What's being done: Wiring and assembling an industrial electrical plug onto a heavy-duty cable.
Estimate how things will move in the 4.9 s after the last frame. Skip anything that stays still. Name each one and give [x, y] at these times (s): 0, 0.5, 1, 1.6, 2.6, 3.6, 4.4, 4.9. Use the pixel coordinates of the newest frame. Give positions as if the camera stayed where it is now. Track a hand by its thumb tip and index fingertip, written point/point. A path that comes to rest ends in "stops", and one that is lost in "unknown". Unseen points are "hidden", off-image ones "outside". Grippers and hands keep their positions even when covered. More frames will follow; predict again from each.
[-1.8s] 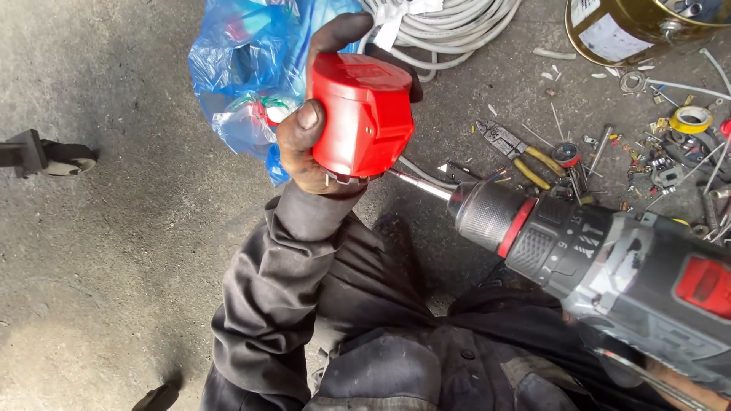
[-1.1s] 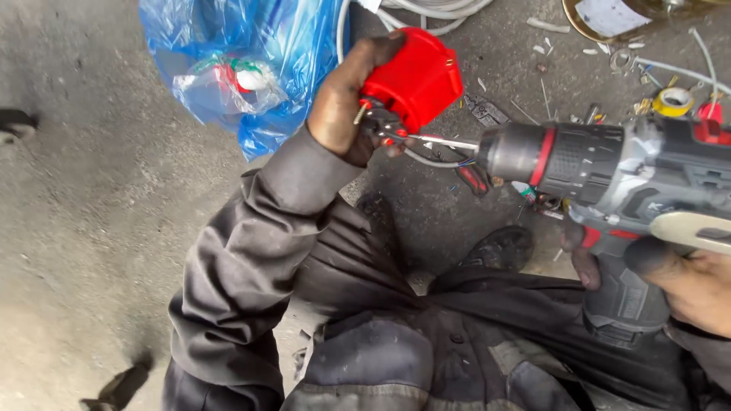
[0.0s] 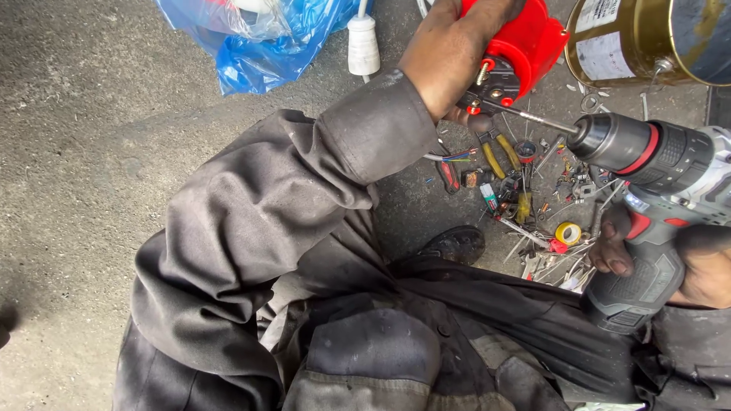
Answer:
red industrial plug body: [521, 51] [512, 41] [486, 42] [346, 144] hidden [316, 97] stops
grey and red cordless drill: [680, 177] [674, 171] [670, 167] [438, 229] hidden [383, 191] stops
rectangular tin box of tools: hidden hidden hidden hidden hidden hidden [489, 184] [427, 55]
American flag patterned tin lid: hidden hidden hidden hidden hidden hidden [492, 180] [436, 48]
left hand: outside/[504, 2] [492, 2]/[507, 20] outside/[496, 26] [352, 130]/[341, 128] [602, 284]/[626, 266] [584, 123]/[579, 119] [487, 109]/[492, 103] [409, 63]/[392, 14]

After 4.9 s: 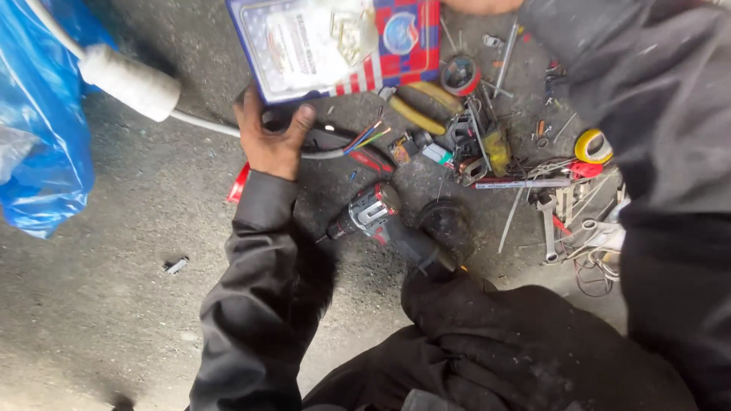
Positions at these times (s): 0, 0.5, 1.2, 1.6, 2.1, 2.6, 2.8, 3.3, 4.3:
rectangular tin box of tools: [337, 51] [348, 49] [373, 36] [370, 15] stops
American flag patterned tin lid: [337, 43] [355, 38] [386, 28] [541, 193] stops
small wire ferrules: hidden hidden hidden hidden hidden hidden hidden [538, 104] [512, 128]
left hand: [312, 106]/[260, 72] [321, 93]/[245, 8] [368, 70]/outside [347, 94]/outside [538, 51]/[546, 31] [538, 34]/[540, 26] [547, 33]/[550, 23] [541, 92]/[536, 94] [523, 102]/[529, 111]

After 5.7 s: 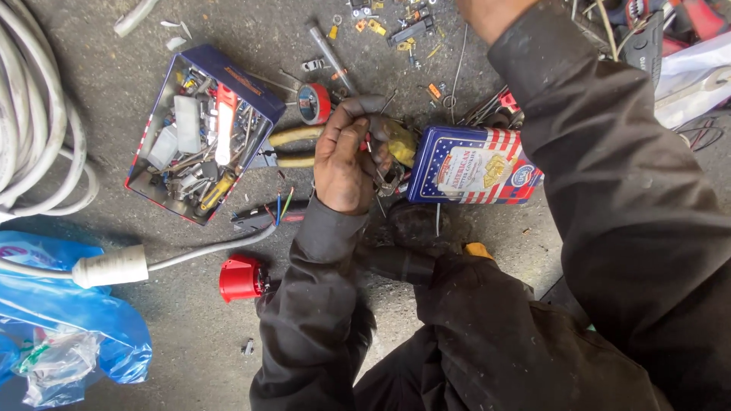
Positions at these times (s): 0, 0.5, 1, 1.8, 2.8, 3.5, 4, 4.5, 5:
small wire ferrules: [367, 144] [356, 159] [348, 158] [325, 173] hidden [330, 180] [339, 178] [274, 200] [207, 223]
left hand: [361, 122]/[375, 105] [349, 138]/[360, 123] [322, 140]/[353, 125] [302, 151]/[325, 141] [334, 160]/[343, 152] [314, 161]/[324, 146] [324, 160]/[333, 145] [324, 161]/[337, 154] [211, 211]/[210, 198]

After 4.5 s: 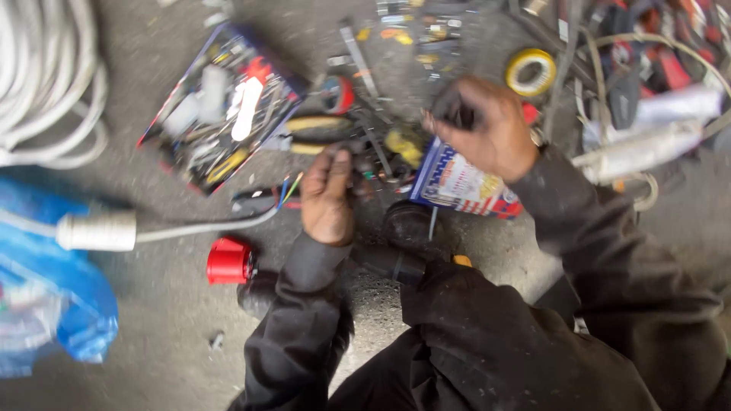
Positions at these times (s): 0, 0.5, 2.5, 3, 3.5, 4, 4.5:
grey cable with white plug sleeve: [202, 227] [202, 227] [202, 227] [202, 227] [202, 227] [230, 221] [228, 242]
small wire ferrules: [288, 186] [214, 198] hidden hidden hidden hidden hidden
small metal wire ferrule: hidden hidden hidden hidden [348, 229] [342, 207] [320, 240]
left hand: [343, 156]/[355, 151] [222, 187]/[224, 173] unknown
right hand: [427, 131]/[442, 119] [268, 131]/[273, 124] [340, 187]/[335, 172] [309, 200]/[309, 173] [353, 239]/[354, 227] [344, 204]/[341, 195] [320, 239]/[316, 228]

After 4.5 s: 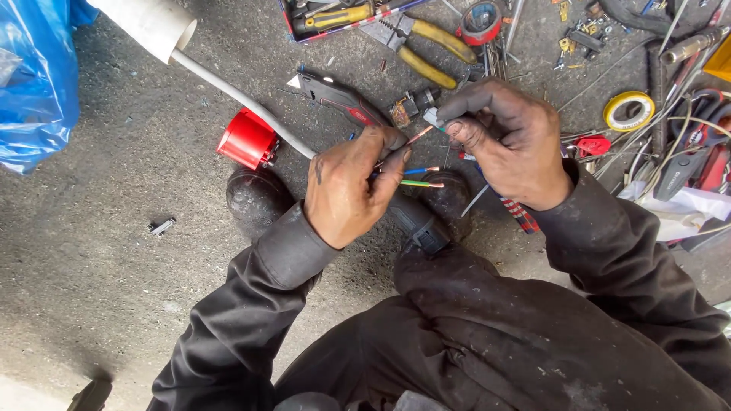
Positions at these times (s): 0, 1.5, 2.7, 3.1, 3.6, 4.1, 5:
grey and red cordless drill: [413, 219] [413, 219] [413, 219] [382, 178] stops
grey cable with white plug sleeve: [246, 100] [241, 95] [249, 92] [203, 84] [257, 59] [206, 26] [135, 203]
small metal wire ferrule: [443, 126] [419, 148] [355, 126] [292, 116] [342, 64] outside [354, 180]
left hand: [405, 156]/[396, 144] [405, 168]/[404, 149] [341, 139]/[346, 130] [281, 130]/[280, 128] [318, 82]/[337, 66] [238, 3]/[244, 14] [343, 194]/[362, 189]
right hand: [448, 123]/[449, 111] [428, 151]/[437, 135] [459, 161]/[467, 143] [394, 235]/[408, 183] [508, 203]/[513, 178] [695, 196]/[730, 193] [475, 221]/[503, 187]

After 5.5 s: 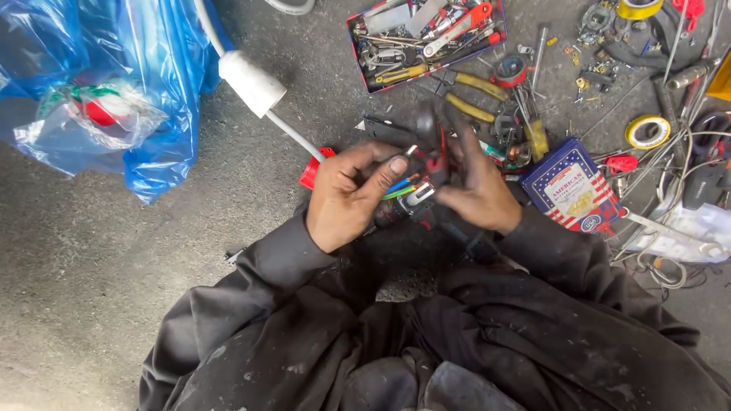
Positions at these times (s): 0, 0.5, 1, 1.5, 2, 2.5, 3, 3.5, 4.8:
grey cable with white plug sleeve: [297, 137] [302, 139] [299, 144] [292, 146] [291, 145] [307, 145] [310, 145] [249, 161] [321, 122]
red-handled crimping pliers: [436, 154] [462, 172] [465, 182] [437, 196] [429, 199] [426, 200] [398, 191] [359, 131] [392, 105]
small metal wire ferrule: [411, 151] [407, 167] [409, 178] [405, 174] [398, 181] [361, 189] [331, 196] [308, 201] [402, 161]
left hand: [401, 167]/[406, 167] [400, 183]/[398, 174] [402, 194]/[386, 190] [401, 190]/[389, 187] [398, 191]/[393, 183] [406, 200]/[401, 192] [385, 191]/[375, 191] [309, 213]/[298, 207] [413, 184]/[401, 183]
right hand: [437, 193]/[451, 112] [448, 216]/[437, 211] [456, 225]/[439, 204] [446, 237]/[438, 173] [434, 232]/[425, 173] [411, 222]/[419, 186] [394, 215]/[397, 181] [364, 139]/[370, 116] [438, 176]/[434, 153]

